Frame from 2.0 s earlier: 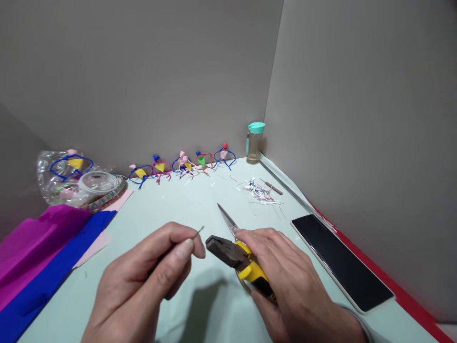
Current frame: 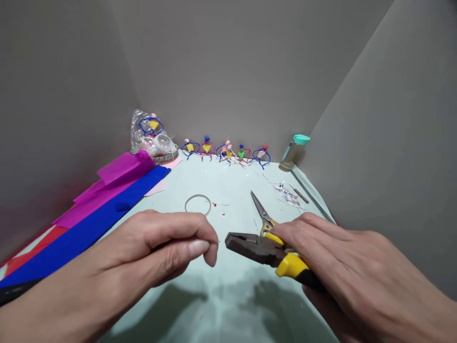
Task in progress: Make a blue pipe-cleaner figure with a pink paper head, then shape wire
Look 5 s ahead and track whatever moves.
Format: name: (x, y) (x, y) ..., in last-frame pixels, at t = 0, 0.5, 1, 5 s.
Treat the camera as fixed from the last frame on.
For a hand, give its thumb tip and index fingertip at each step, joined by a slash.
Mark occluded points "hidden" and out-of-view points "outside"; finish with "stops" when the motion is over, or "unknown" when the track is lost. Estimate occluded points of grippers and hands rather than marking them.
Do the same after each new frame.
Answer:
yellow and black pliers: (286, 259) (285, 276) (290, 285) hidden
right hand: (308, 265)/(269, 245) (324, 299)/(271, 269) (337, 316)/(275, 272) unknown

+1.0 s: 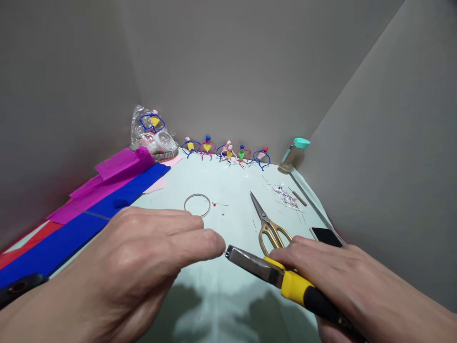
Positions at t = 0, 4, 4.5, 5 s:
folded thin metal wire: (225, 252) hidden hidden (272, 253)
left hand: (187, 233)/(188, 260) (254, 241)/(281, 261) (264, 268)/(279, 281) (245, 243)/(281, 258)

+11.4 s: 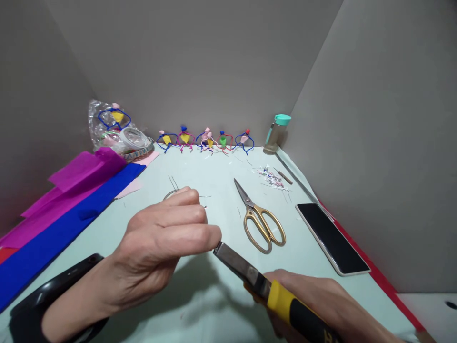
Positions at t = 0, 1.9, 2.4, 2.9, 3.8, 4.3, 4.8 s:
yellow and black pliers: hidden hidden hidden (254, 309) (244, 253) (236, 254) (227, 243)
folded thin metal wire: (214, 250) (250, 257) (248, 243) (228, 207) (159, 286) (156, 292) (173, 240)
left hand: (205, 243)/(216, 260) (248, 254)/(262, 261) (245, 239)/(279, 229) (205, 230)/(219, 229) (200, 252)/(201, 290) (191, 251)/(171, 307) (190, 233)/(169, 272)

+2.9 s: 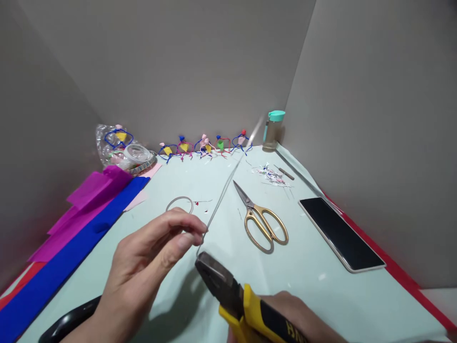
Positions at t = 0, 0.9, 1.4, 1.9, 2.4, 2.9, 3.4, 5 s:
yellow and black pliers: (246, 310) (232, 255) (222, 256) (215, 246) (220, 243) (227, 259) (238, 292) (240, 206)
folded thin metal wire: (214, 212) (147, 290) (144, 296) (163, 247) (168, 237) (167, 241) (168, 266) (179, 204)
left hand: (187, 236)/(200, 234) (186, 257)/(188, 293) (179, 257)/(161, 310) (178, 239)/(162, 277) (169, 232)/(163, 264) (144, 248)/(146, 278) (130, 266)/(153, 291) (188, 208)/(205, 215)
right hand: outside (267, 240)/(245, 222) (258, 240)/(234, 220) (250, 231)/(234, 217) (262, 241)/(236, 236) (254, 291)/(243, 290) (235, 337)/outside (240, 222)/(246, 224)

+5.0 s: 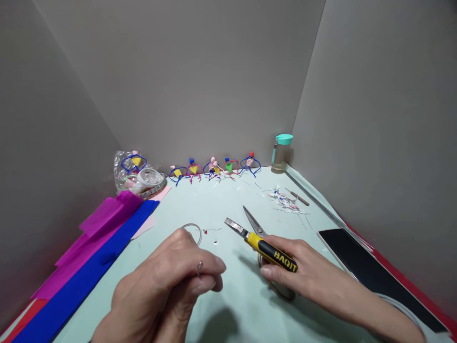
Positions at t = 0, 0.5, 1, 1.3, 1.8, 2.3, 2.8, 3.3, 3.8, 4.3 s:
yellow and black pliers: (256, 243) (257, 236) (262, 227) (266, 223) (269, 218) (270, 253) (265, 265) stops
folded thin metal wire: (199, 270) (200, 250) (203, 254) (208, 258) (217, 263) (216, 242) (222, 241) (228, 238) (227, 238) (224, 236)
left hand: (209, 279)/(227, 284) (207, 254)/(223, 251) (199, 260)/(216, 244) unknown
right hand: (257, 266)/(264, 266) (261, 249)/(258, 237) (266, 240)/(266, 227) (269, 234)/(272, 225) (271, 231)/(270, 226) (261, 271)/(253, 271) (275, 280)/(254, 259) (278, 282)/(255, 252) (273, 277)/(254, 252) (275, 283)/(252, 257)

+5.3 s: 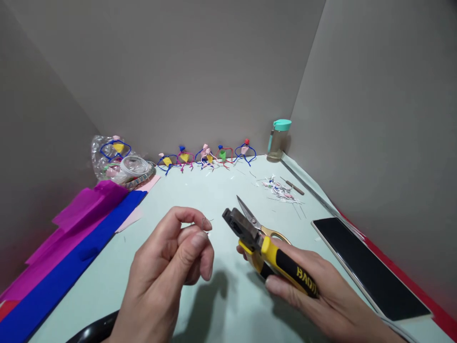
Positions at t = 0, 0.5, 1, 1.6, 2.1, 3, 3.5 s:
yellow and black pliers: (266, 251) (273, 208) (268, 247) (264, 259) (263, 261) stops
folded thin metal wire: (204, 230) (201, 239) (211, 233) (214, 236) (216, 237) (215, 239) (216, 245)
left hand: (205, 224)/(207, 233) (203, 239)/(214, 247) (204, 229)/(212, 215) unknown
right hand: (261, 277)/(246, 243) (272, 219)/(267, 206) (276, 261)/(253, 238) (271, 270)/(244, 242) (278, 277)/(245, 240) (269, 275)/(246, 237) (283, 266)/(257, 240)

